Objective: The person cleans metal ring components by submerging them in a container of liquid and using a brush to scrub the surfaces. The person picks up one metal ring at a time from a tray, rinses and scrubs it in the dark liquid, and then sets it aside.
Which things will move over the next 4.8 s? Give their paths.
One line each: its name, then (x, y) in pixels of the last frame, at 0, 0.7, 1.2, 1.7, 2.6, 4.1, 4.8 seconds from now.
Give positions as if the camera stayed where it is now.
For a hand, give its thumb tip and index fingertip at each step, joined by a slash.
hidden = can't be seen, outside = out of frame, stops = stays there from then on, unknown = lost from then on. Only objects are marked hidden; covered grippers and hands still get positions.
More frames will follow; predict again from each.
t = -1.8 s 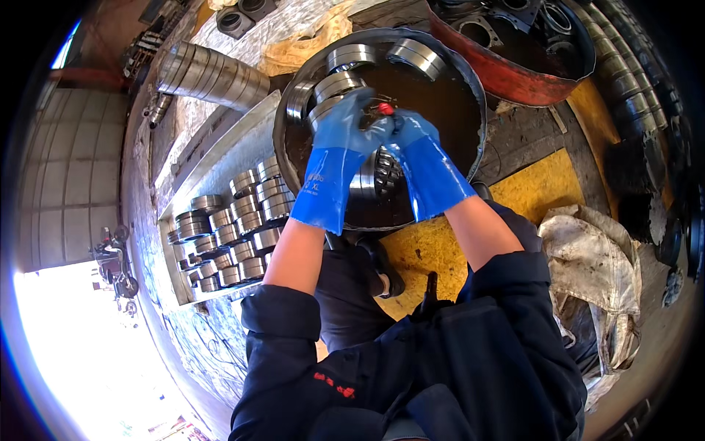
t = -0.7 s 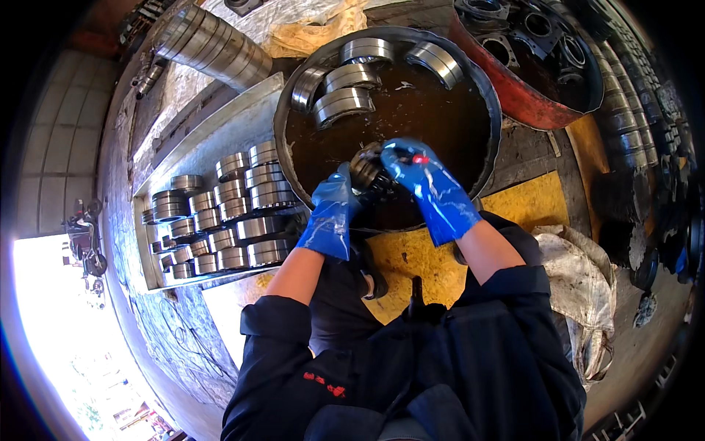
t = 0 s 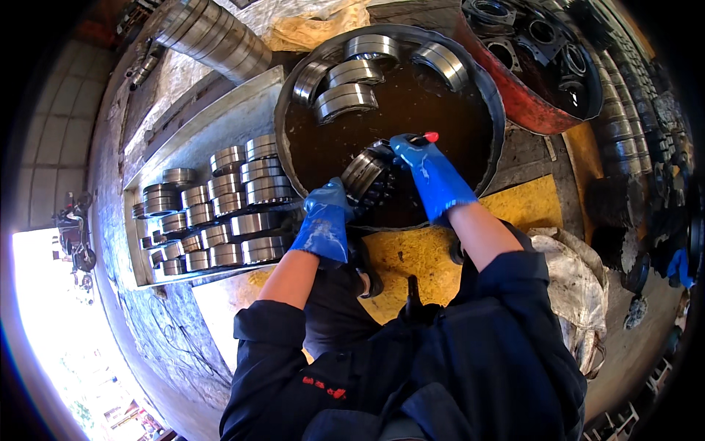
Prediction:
red-tipped brush: (416, 140) (418, 122) (419, 109) (400, 205) (421, 186) (441, 144) (456, 108)
steel roller bearing: (366, 178) (363, 175) (361, 153) (361, 153) (361, 153) (349, 125) (366, 130)
left hand: (359, 208)/(335, 189) (362, 218)/(329, 197) (357, 140)/(349, 130) (325, 109)/(316, 106) (298, 102)/(302, 100) (372, 152)/(350, 130) (381, 164)/(355, 125)
right hand: (389, 151)/(387, 146) (410, 145)/(412, 152) (390, 117)/(394, 122) (397, 182)/(387, 172) (413, 169)/(420, 165) (405, 129)/(401, 121) (429, 107)/(425, 112)

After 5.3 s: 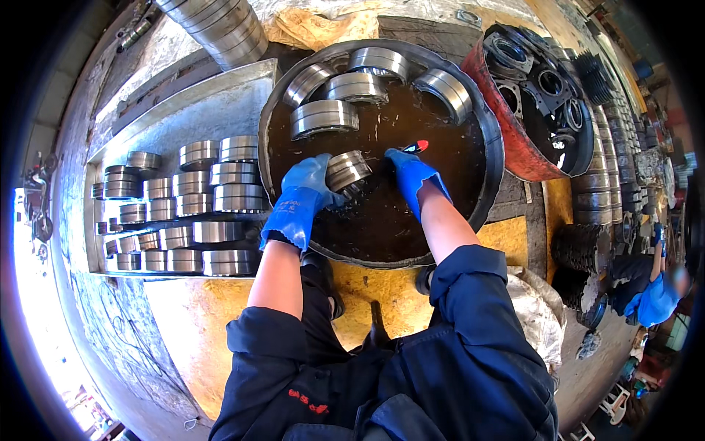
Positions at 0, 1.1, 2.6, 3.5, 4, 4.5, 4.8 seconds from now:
red-tipped brush: (412, 149) (444, 158) (445, 149) stops
steel roller bearing: (347, 174) (391, 198) (344, 186) (348, 183) (353, 179) (355, 177) (360, 183)
left hand: (340, 202)/(327, 160) (353, 195)/(358, 180) (319, 178)/(302, 157) (324, 181)/(311, 158) (326, 175)/(313, 155) stops
right hand: (387, 156)/(385, 161) (436, 170)/(442, 173) (380, 205)/(384, 207) (344, 157)/(346, 154) (342, 215)/(376, 200) (345, 193)/(368, 190) (373, 161)/(386, 163)

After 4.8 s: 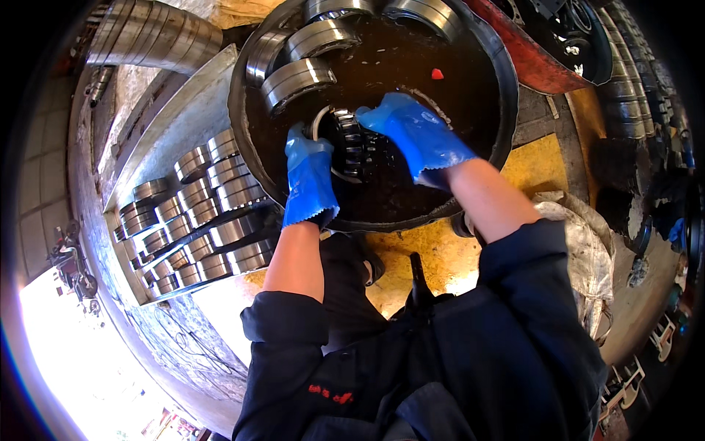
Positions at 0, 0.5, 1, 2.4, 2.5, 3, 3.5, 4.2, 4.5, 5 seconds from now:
red-tipped brush: (437, 75) (427, 76) (427, 86) (443, 78) (413, 66) hidden hidden (419, 88) stops
left hand: (321, 139)/(301, 124) (318, 138)/(297, 129) (314, 134)/(300, 128) (325, 140)/(319, 105) (318, 143)/(307, 111) (328, 140)/(303, 116) (319, 137)/(303, 117) (330, 134)/(312, 114) (320, 137)/(303, 124) (328, 135)/(312, 118)
right hand: (357, 112)/(377, 109) (423, 105)/(433, 99) (396, 103)/(393, 107) (418, 83)/(420, 88) (412, 63)/(426, 64) (333, 128)/(326, 118) (344, 176)/(382, 158) (338, 125)/(336, 114) (340, 172)/(387, 144) (343, 145)/(347, 118)

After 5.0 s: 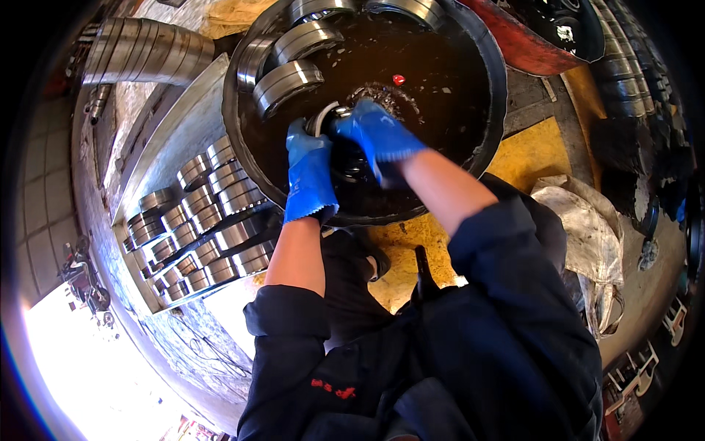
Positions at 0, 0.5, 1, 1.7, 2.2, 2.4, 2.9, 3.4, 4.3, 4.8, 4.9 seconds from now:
steel roller bearing: (343, 141) (334, 136) (328, 134) (338, 136) (340, 142) (336, 139) (339, 135) (341, 140) (349, 142) (340, 135) (340, 134)
right hand: (333, 144)/(334, 117) (335, 166)/(376, 139) (326, 140)/(362, 116) (339, 176)/(379, 159) (328, 129)/(328, 122) (330, 154)/(331, 126) (339, 166)/(382, 146) (336, 131)/(334, 119) (339, 132)/(337, 119) (344, 176)/(385, 154) (343, 164)/(388, 138)

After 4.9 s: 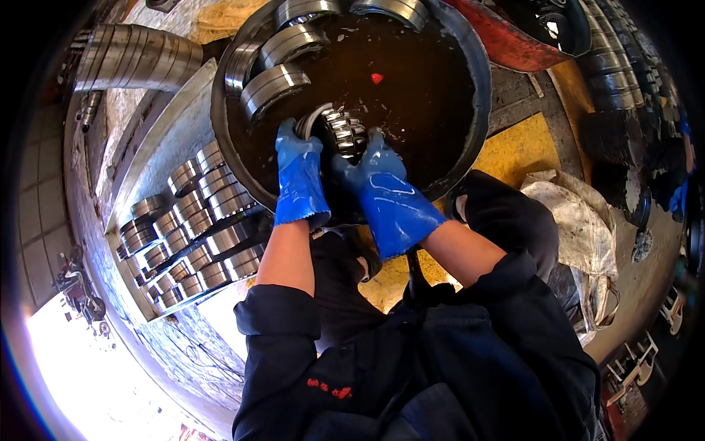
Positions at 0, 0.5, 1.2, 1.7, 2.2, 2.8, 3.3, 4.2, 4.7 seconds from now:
steel roller bearing: (334, 133) (334, 127) (346, 124) (346, 124) (341, 123) (344, 124) (339, 126) (338, 131) (349, 126)
left hand: (311, 138)/(291, 122) (324, 135)/(300, 120) (331, 133)/(303, 120) (327, 134)/(300, 123) (326, 134)/(300, 122) (330, 132)/(300, 121) (327, 135)/(300, 124) (324, 131)/(295, 118) (330, 131)/(303, 118)
right hand: (336, 162)/(381, 137) (329, 139)/(344, 116) (351, 142)/(373, 114) (348, 138)/(377, 108) (344, 128)/(367, 103) (344, 136)/(370, 112) (342, 132)/(367, 107) (324, 119)/(331, 109) (338, 115)/(344, 115)

